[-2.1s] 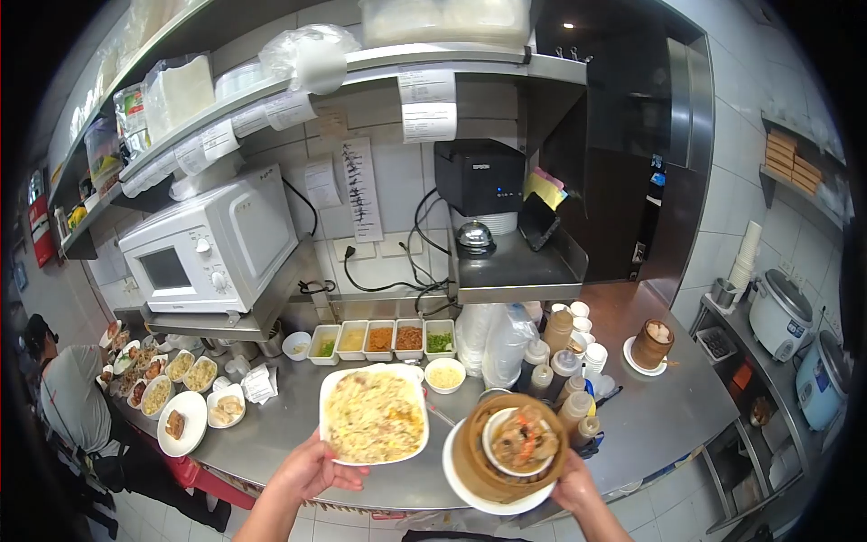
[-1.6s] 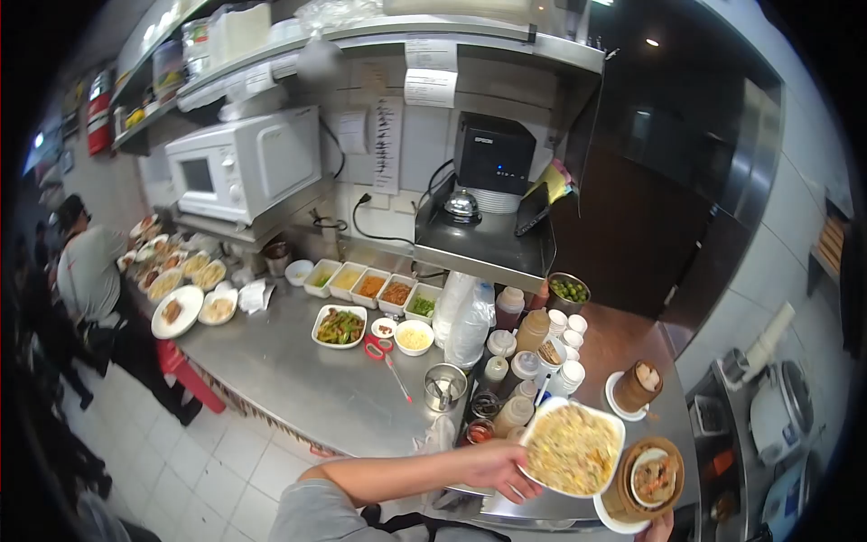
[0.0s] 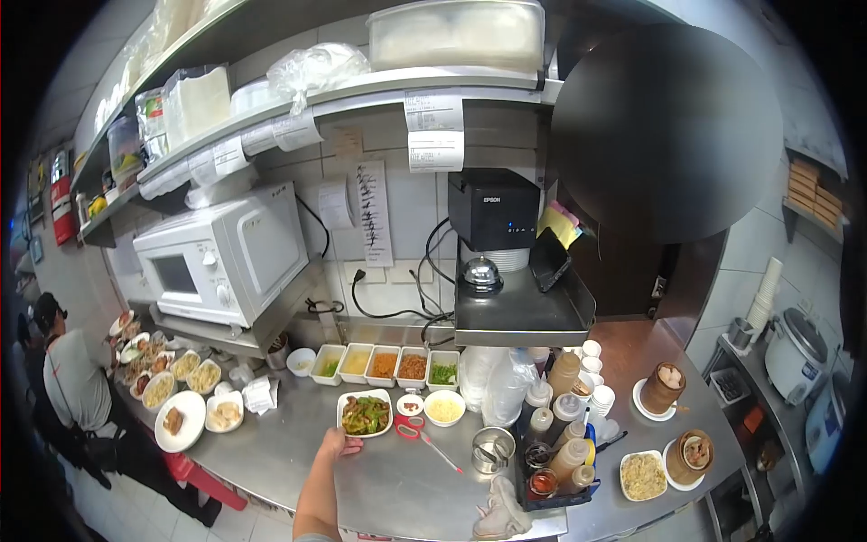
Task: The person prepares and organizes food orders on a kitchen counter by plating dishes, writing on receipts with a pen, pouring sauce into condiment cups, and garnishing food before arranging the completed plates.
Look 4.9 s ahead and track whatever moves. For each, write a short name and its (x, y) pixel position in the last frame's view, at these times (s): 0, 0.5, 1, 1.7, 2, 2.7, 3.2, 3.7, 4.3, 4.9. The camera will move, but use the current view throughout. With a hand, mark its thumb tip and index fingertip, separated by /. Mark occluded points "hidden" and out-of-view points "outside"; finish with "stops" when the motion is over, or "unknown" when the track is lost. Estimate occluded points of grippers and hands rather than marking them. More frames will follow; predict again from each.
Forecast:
square white dish of fried rice: (643, 476) (643, 476) (643, 476) (643, 476) (643, 476) (643, 476) (639, 475) (676, 414) stops
bamboo steamer with meat bowl on a plate: (691, 457) (691, 457) (691, 457) (691, 457) (691, 457) (691, 457) (691, 455) (717, 441) (715, 427) (706, 401)
square white dish of green pepper stir-fry: hidden (342, 456) outside (735, 430) (731, 404) (678, 377) stops
bamboo steamer of dumplings on a plate: (662, 389) (662, 389) (662, 389) (662, 389) (663, 380) (634, 347) stops

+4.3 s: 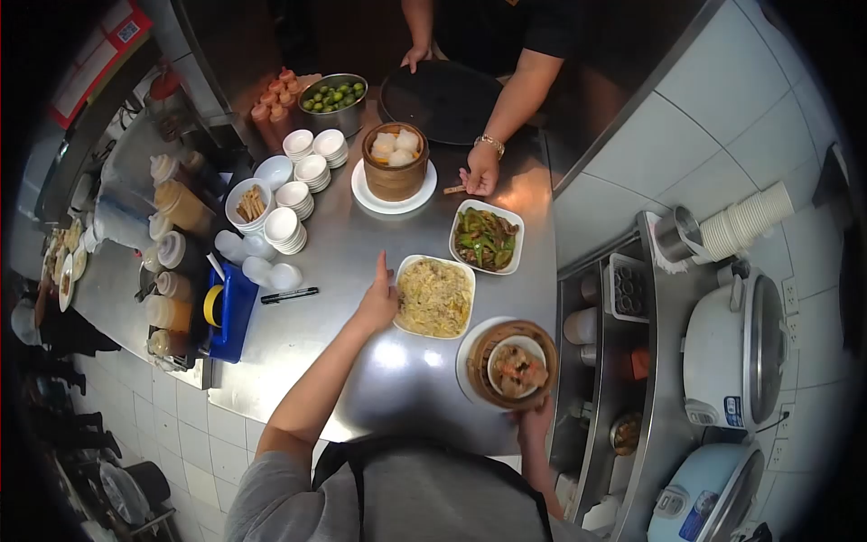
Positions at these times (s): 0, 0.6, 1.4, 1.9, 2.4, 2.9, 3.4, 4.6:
bamboo steamer with meat bowl on a plate: (511, 364) (518, 309) hidden hidden hidden hidden hidden (497, 313)
left hand: (392, 288)/(377, 253) (365, 318)/(351, 287) (147, 403)/(155, 409) (112, 351)/(114, 347) (113, 324)/(119, 317) (109, 329)/(114, 326) (105, 332)/(114, 320) (62, 377)/(66, 372)
right hand: (524, 395)/(537, 389) (560, 317)/(560, 309) (109, 387)/(104, 384) (104, 327)/(99, 306) (104, 326)/(99, 307) unknown

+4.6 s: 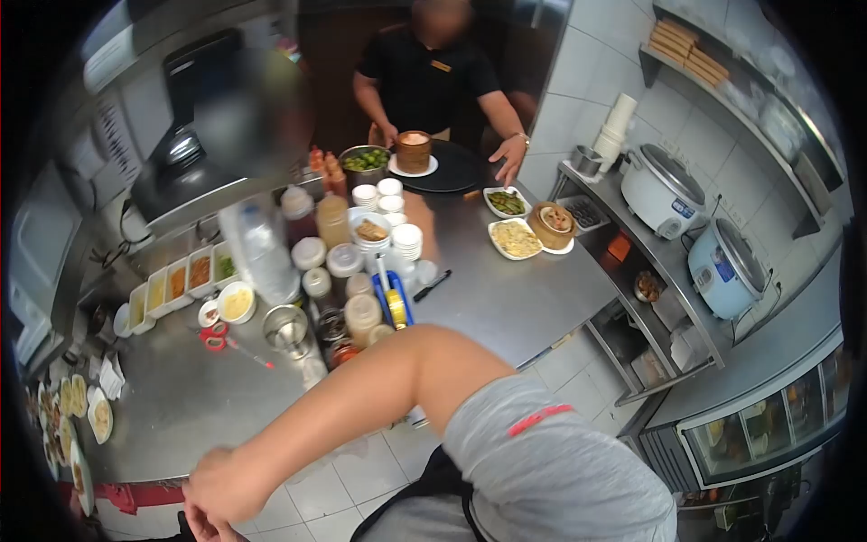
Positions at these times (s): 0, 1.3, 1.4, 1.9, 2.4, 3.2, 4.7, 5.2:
square white dish of fried strips: hidden hidden hidden hidden hidden hidden (60, 442) (156, 406)
left hand: (197, 507)/(200, 498) (444, 296)/(422, 287) (437, 311)/(415, 301) outside (113, 516)/(110, 504) unknown
right hand: (225, 514)/(225, 508) (519, 164)/(514, 160) (536, 139)/(527, 137) (465, 345)/(403, 357) (167, 451)/(142, 440) (98, 426)/(105, 419) (152, 480)/(153, 468) (201, 430)/(208, 424)

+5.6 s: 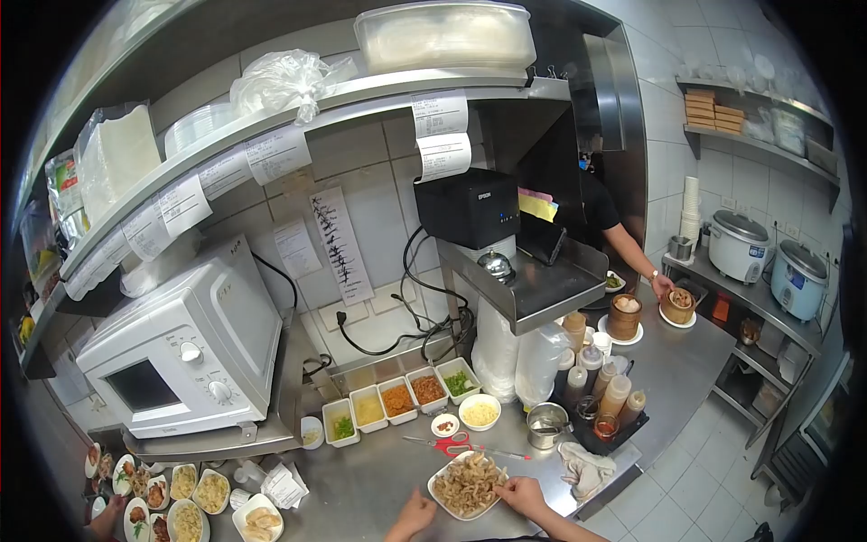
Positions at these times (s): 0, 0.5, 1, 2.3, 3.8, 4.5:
square white dish of fried strips: (469, 485) (465, 488) (588, 406) (599, 277) stops
small white sauce cup: hidden hidden hidden (603, 334) (449, 476) (479, 423)
left hand: (435, 502)/(425, 490) (435, 498)/(436, 488) (497, 418)/(498, 395) (531, 399)/(513, 395) (426, 463)/(450, 458) (468, 411)/(487, 408)
right hand: (495, 489)/(506, 495) (502, 481)/(489, 475) (644, 382)/(621, 381) (604, 334)/(603, 322) (453, 389)/(452, 389) (494, 427)/(493, 425)

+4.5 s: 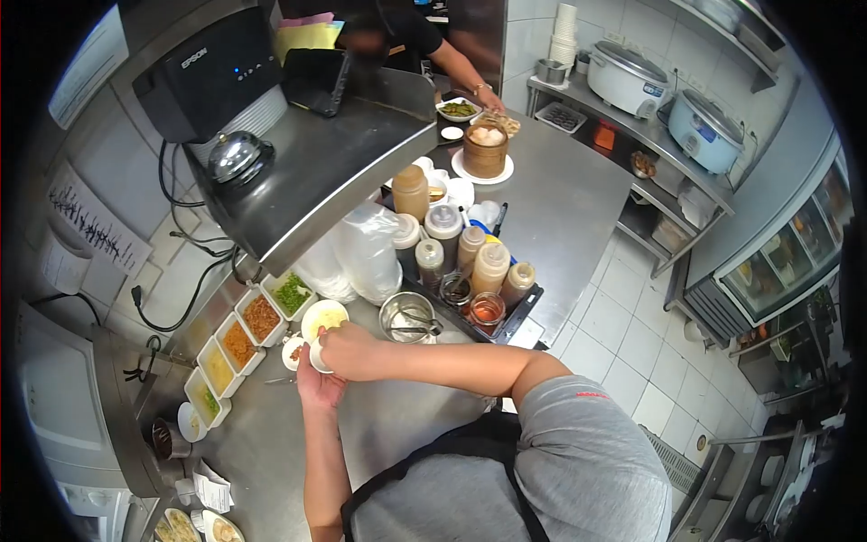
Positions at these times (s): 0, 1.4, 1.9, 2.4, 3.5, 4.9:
small white sauce cup: (322, 355) (584, 259) (572, 225) (545, 192) (541, 155) (540, 156)
squeeze bottle of brown sauce: (518, 283) (653, 245) (607, 212) (561, 183) (550, 134) (526, 263)
left hand: (304, 345)/(325, 332) (551, 239)/(578, 235) (552, 214)/(559, 210) (537, 188)/(535, 185) (529, 154)/(527, 157) (602, 457)/(594, 459)
right hand: (339, 361)/(337, 357) (676, 231)/(665, 226) (603, 203)/(616, 181) (573, 187)/(559, 171) (550, 134)/(548, 134) (539, 286)/(531, 250)

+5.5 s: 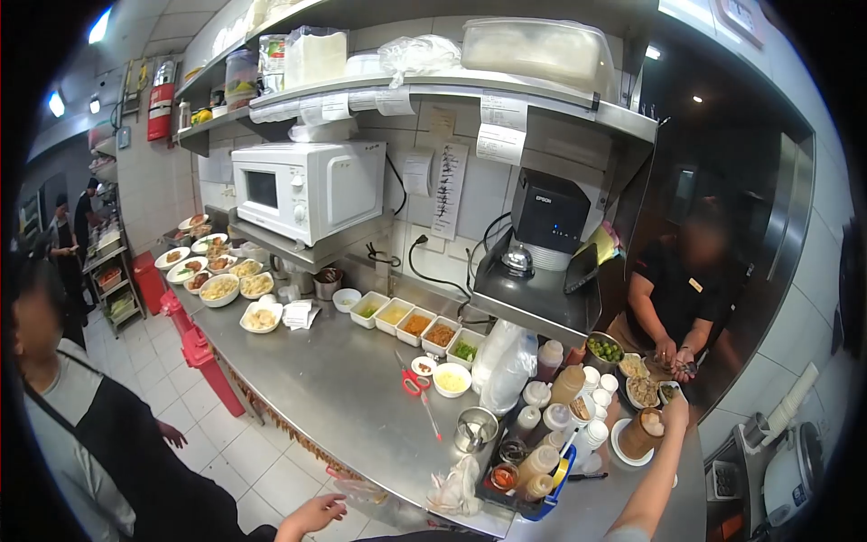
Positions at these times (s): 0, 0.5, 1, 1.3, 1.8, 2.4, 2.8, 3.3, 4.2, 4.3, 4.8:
paper order receipt: (503, 131) (503, 131) (508, 193) (372, 359) (358, 383) (356, 384) (356, 384) (355, 385) (359, 380) (359, 380) (365, 383)
red pen: (431, 416) (431, 416) (431, 416) (415, 408) (387, 393) (378, 412) (385, 409) (372, 413) (375, 434) (375, 431) (391, 402)
left hand: (343, 508)/(346, 501) (407, 208)/(419, 195) (431, 202)/(449, 192) (372, 368)/(384, 365) (355, 399)/(362, 374) (355, 400)/(362, 374) (353, 405)/(363, 382) (351, 405)/(363, 382) (354, 402)/(363, 380) (354, 403)/(363, 381) (357, 405)/(362, 371)
right hand: (664, 409)/(666, 396) (661, 412)/(670, 412) (414, 406)/(413, 407) (431, 418)/(440, 419) (379, 383)/(379, 381) (365, 399)/(366, 398) (370, 399)/(371, 399) (363, 403)/(363, 401) (364, 417)/(362, 417) (367, 414)/(366, 413) (378, 401)/(384, 394)

